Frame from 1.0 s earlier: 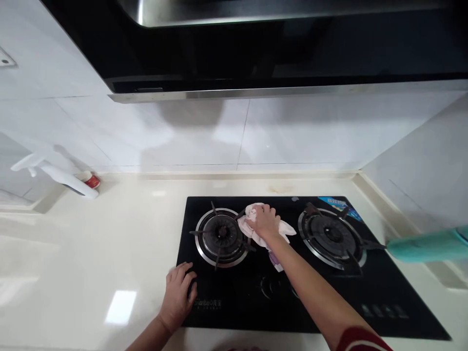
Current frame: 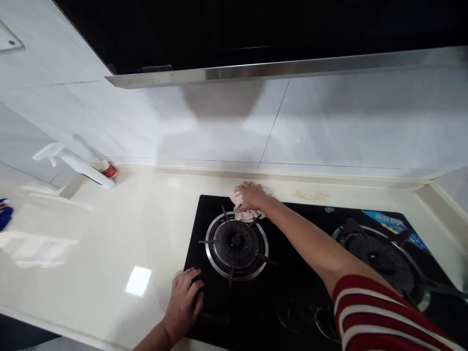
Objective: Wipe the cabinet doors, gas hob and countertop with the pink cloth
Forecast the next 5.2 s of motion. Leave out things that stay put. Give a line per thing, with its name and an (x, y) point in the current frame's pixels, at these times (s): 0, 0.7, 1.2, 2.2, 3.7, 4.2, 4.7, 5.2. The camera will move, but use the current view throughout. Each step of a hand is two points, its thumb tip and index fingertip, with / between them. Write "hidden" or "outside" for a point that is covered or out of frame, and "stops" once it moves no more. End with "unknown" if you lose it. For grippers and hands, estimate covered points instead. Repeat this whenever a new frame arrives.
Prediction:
pink cloth: (247, 203) (284, 228) (300, 262) (265, 299) (171, 339) (182, 292) (198, 280) (184, 269)
left hand: (197, 291)/(204, 287) (198, 290)/(204, 286) (200, 290)/(205, 285) (200, 290)/(205, 287) (174, 296)/(181, 290) (156, 292)/(165, 271) (197, 306)/(206, 278) (186, 273)/(195, 249)
right hand: (237, 211)/(236, 192) (264, 229)/(271, 214) (280, 264)/(279, 244) (234, 305)/(236, 288) outside/(174, 325) (168, 323)/(166, 294) (203, 286)/(215, 271) (188, 261)/(200, 243)

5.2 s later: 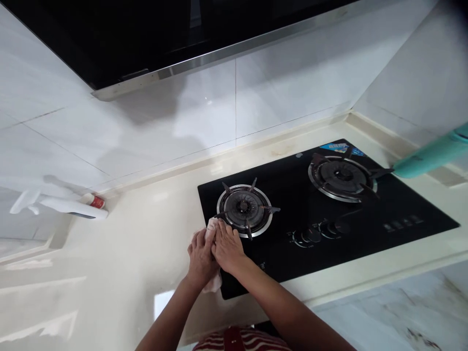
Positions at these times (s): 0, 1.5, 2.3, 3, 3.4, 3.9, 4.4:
pink cloth: (212, 250) (215, 195) (209, 199) (244, 177) (229, 181) (209, 202) (214, 243)
left hand: (215, 252)/(213, 229) (220, 196)/(224, 191) (215, 198)/(212, 192) (249, 181)/(248, 168) (235, 185)/(233, 171) (211, 210)/(212, 200) (221, 251)/(218, 240)
right hand: (212, 241)/(215, 224) (276, 260)/(276, 252) (276, 261)/(275, 252) (276, 262)/(275, 254) (276, 261)/(276, 253) stops

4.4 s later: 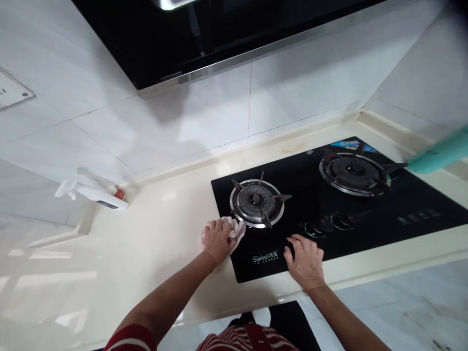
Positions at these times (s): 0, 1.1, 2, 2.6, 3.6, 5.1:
pink cloth: (228, 232) (406, 338) (369, 286) (354, 264) (388, 220) (291, 180)
left hand: (235, 240)/(231, 229) (397, 332)/(386, 318) (235, 289)/(232, 277) (272, 289)/(271, 283) (289, 259)/(292, 258) (290, 265)/(294, 259)
right hand: (287, 247)/(288, 241) (418, 326)/(375, 304) unknown

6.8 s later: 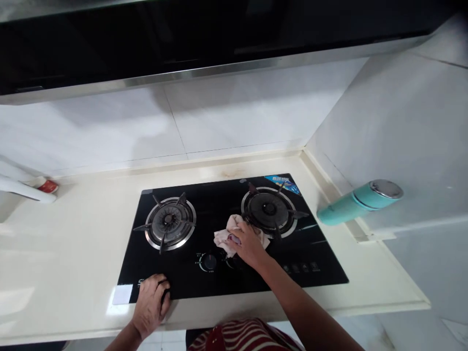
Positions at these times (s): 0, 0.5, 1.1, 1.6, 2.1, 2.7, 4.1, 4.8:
pink cloth: (238, 236) (298, 281) (356, 279) (309, 266) (320, 253) (374, 263) (210, 339) (198, 292)
left hand: (166, 290)/(170, 286) (167, 290)/(170, 287) (167, 287)/(170, 284) (168, 288)/(170, 284) (167, 288)/(170, 284) (168, 286)/(170, 282) (156, 295)/(160, 291) (182, 321)/(187, 304)
right hand: (229, 240)/(229, 234) (280, 284)/(281, 280) (371, 273)/(353, 265) (320, 267)/(324, 247) (296, 242)/(300, 233) (355, 253)/(362, 245) outside/(222, 321) (193, 320)/(191, 308)

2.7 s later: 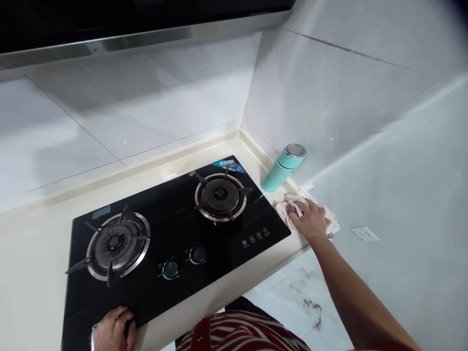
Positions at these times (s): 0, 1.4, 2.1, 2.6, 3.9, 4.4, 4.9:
pink cloth: (303, 214) outside (165, 309) (146, 331) (170, 240) (151, 282) outside
left hand: (130, 320)/(132, 315) (109, 344)/(116, 335) outside/(150, 333) outside/(143, 309) (166, 258)/(176, 241) (155, 300)/(157, 282) outside
right hand: (291, 212)/(295, 203) outside/(184, 334) (165, 341)/(162, 330) outside/(147, 316) (227, 264)/(226, 260) stops

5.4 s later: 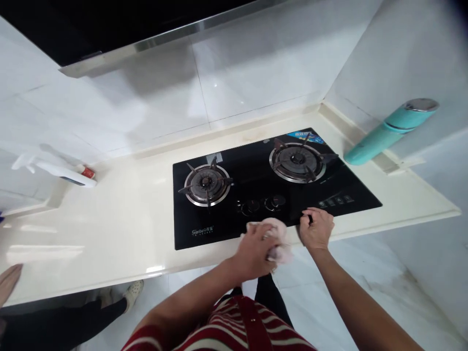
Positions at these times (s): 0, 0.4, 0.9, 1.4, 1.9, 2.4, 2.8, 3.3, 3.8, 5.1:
pink cloth: (271, 240) (247, 256) (155, 278) (237, 239) (233, 243) (205, 245) (156, 269) (287, 244) (335, 230) hidden
left hand: (277, 264)/(278, 246) (251, 274)/(255, 264) (159, 293)/(157, 282) (225, 251)/(221, 235) (196, 268)/(197, 255) (162, 304)/(167, 291) (147, 304)/(152, 291) (171, 297)/(177, 288) (189, 300)/(194, 292) unknown
right hand: (305, 217)/(303, 215) (306, 219)/(305, 217) (306, 221)/(305, 218) (305, 220)/(303, 217) (298, 224)/(296, 218) (203, 256)/(203, 234) (165, 292)/(149, 280) (296, 257)/(288, 247) (335, 243)/(335, 230) (149, 263)/(154, 244)

